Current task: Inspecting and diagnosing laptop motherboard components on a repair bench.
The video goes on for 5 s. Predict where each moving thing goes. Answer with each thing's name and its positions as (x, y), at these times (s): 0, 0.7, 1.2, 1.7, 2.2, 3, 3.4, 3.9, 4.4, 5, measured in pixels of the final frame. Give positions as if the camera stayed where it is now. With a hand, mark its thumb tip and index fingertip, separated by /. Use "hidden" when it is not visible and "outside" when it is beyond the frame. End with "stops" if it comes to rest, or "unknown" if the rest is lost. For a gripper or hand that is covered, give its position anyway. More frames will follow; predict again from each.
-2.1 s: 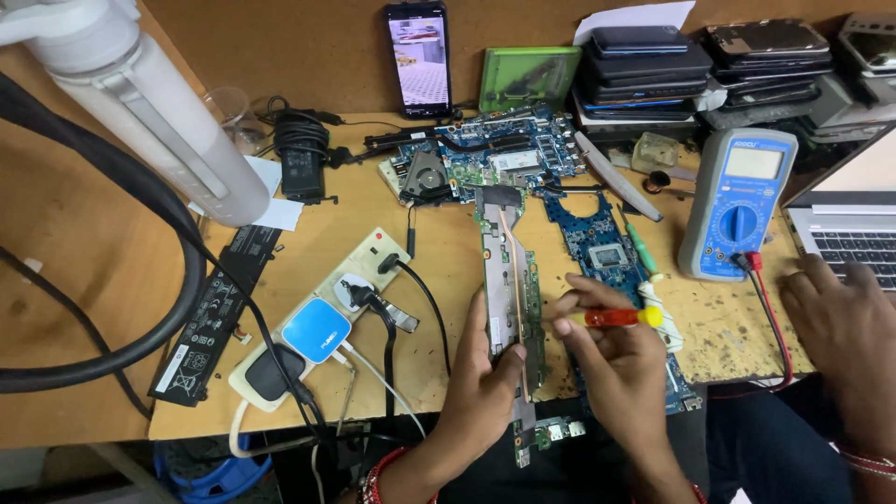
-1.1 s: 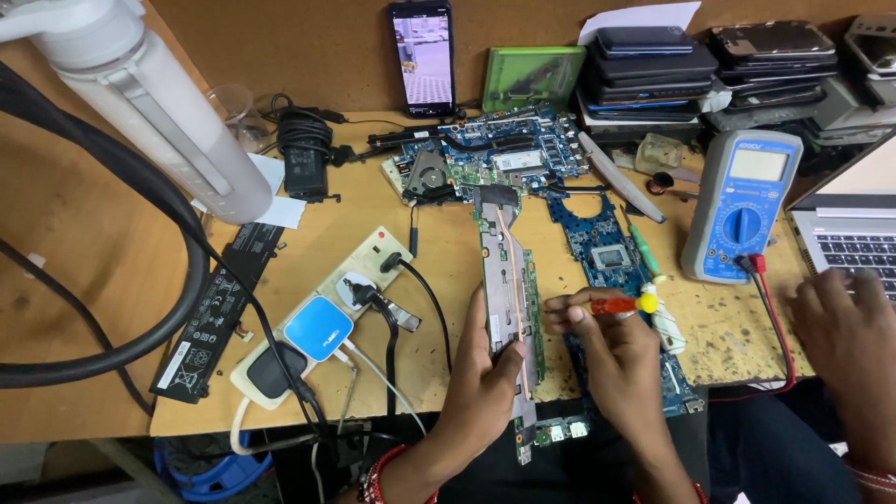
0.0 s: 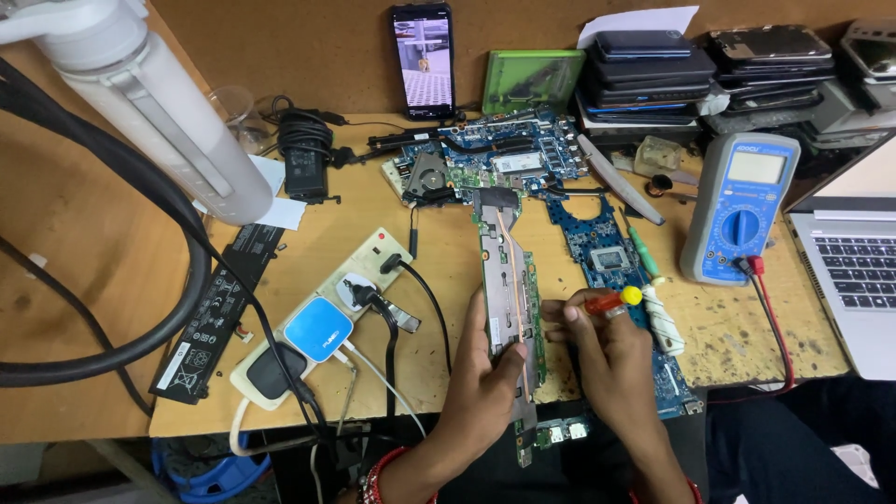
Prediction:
green laptop motherboard: (514, 322) (531, 336) (534, 336) (542, 334) (543, 333) (538, 339) (540, 337) (538, 338) (535, 338) (531, 335)
metal heatsink plate with copper pipe: (511, 314) (527, 340) (530, 340) (538, 341) (540, 340) (537, 348) (538, 349) (537, 349) (533, 348) (530, 344)
red and yellow screwdriver: (602, 302) (670, 340) (689, 342) (637, 355) (629, 353) (603, 350) (621, 350) (625, 348) (621, 344) (607, 348)
left hand: (522, 342)/(484, 285) (522, 334)/(505, 277) (503, 319)/(505, 280) (513, 319)/(535, 289) (520, 317)/(563, 296) (528, 333)/(550, 292) (530, 335)/(539, 294) (533, 332)/(555, 291) (529, 330)/(558, 292) (526, 327)/(545, 284)
right hand: (572, 308)/(559, 310) (620, 337)/(656, 311) (647, 339)/(734, 314) (615, 359)/(651, 359) (609, 357)/(638, 360) (608, 371)/(604, 344) (631, 349)/(627, 338) (632, 355)/(630, 332) (636, 345)/(630, 336) (619, 348)/(610, 343)

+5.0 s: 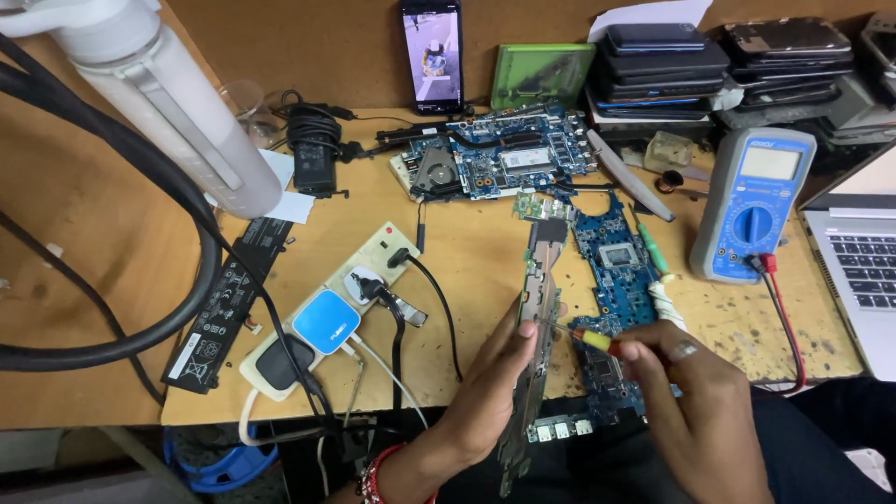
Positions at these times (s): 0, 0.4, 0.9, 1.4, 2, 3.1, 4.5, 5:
green laptop motherboard: (536, 333) (535, 334) (534, 334) (533, 333) (536, 336) (492, 318) (516, 337) (515, 337)
metal heatsink plate with copper pipe: (535, 343) (534, 344) (533, 343) (530, 343) (532, 343) (484, 314) (513, 340) (512, 340)
red and yellow screwdriver: (613, 347) (617, 344) (618, 341) (613, 339) (630, 340) (649, 302) (630, 287) (631, 288)
left hand: (531, 325)/(551, 282) (531, 324)/(548, 280) (529, 327)/(545, 284) (536, 335)/(537, 286) (545, 351)/(532, 285) (491, 315)/(495, 287) (531, 341)/(505, 281) (529, 342)/(503, 281)
right hand: (625, 348)/(616, 343) (633, 345)/(620, 330) (634, 341)/(621, 327) (628, 343)/(617, 327) (625, 345)/(615, 332) (634, 300)/(620, 297) (607, 292)/(592, 294) (608, 292)/(595, 293)

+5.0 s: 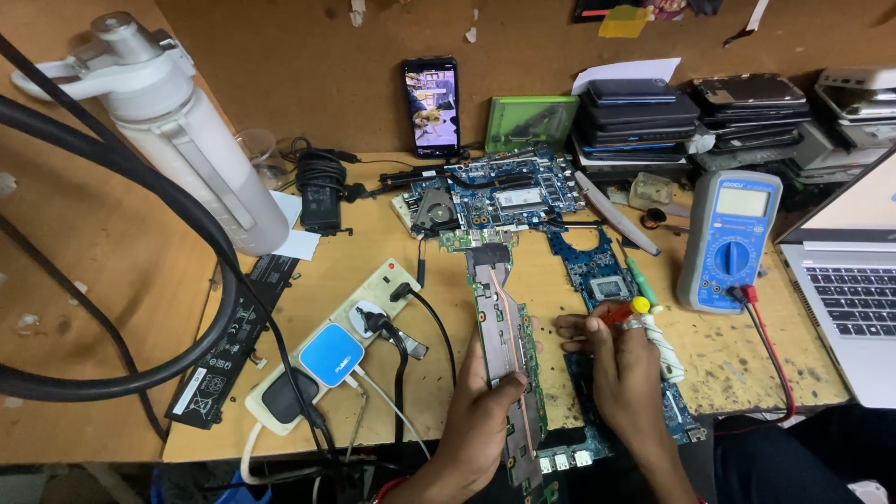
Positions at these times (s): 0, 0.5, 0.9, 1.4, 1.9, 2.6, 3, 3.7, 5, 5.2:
green laptop motherboard: (510, 363) (511, 361) (509, 361) (508, 361) (508, 362) (519, 361) (490, 354) (495, 352) (501, 356) (504, 357)
metal heatsink plate with copper pipe: (507, 365) (507, 364) (506, 364) (505, 364) (505, 364) (515, 365) (495, 363) (500, 363) (547, 349) (564, 346)
red and yellow screwdriver: (615, 315) (602, 317) (619, 315) (598, 304) (582, 302) (640, 351) (621, 469) (579, 481) (616, 490) (634, 483)
left hand: (523, 367)/(497, 310) (523, 369)/(499, 310) (523, 365)/(501, 308) (523, 366)/(495, 308) (521, 370)/(502, 308) (505, 344)/(508, 306) (468, 339)/(474, 293) (477, 345)/(491, 302) (469, 354)/(461, 329) (477, 369)/(465, 337)
right hand: (594, 318)/(583, 320) (583, 322)/(573, 328) (598, 321)/(580, 319) (578, 315)/(562, 317) (562, 311)/(542, 313) (624, 357)/(605, 353) (564, 469)/(578, 429) (530, 472)/(542, 427) (592, 465)/(584, 442) (606, 455)/(600, 442)

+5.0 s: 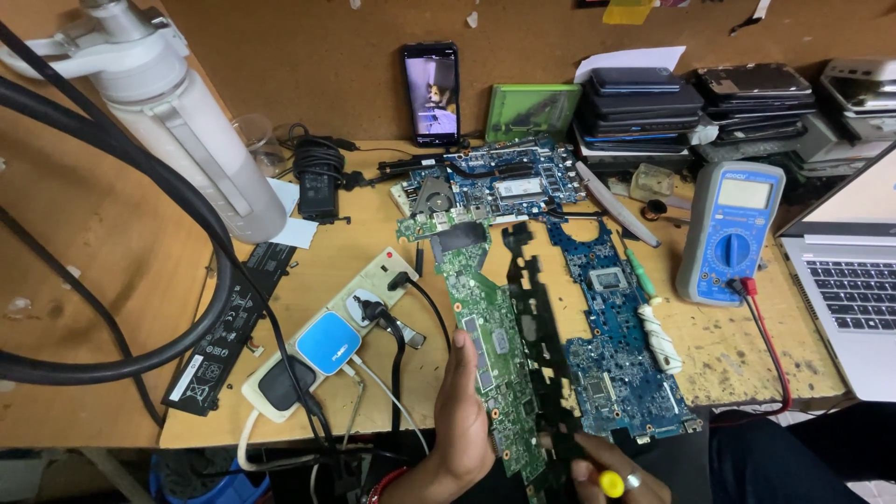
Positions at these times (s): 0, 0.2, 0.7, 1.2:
metal heatsink plate with copper pipe: (540, 343) (557, 341) (564, 342) (610, 311)
red and yellow screwdriver: (606, 484) (625, 478) (631, 463) (684, 417)
left hand: (460, 347)/(454, 323) (469, 363)/(458, 330) (470, 367)/(458, 333) (455, 336)/(491, 295)
right hand: (583, 459)/(575, 436) (597, 450)/(591, 436) (599, 445)/(599, 434) (650, 407)/(649, 399)

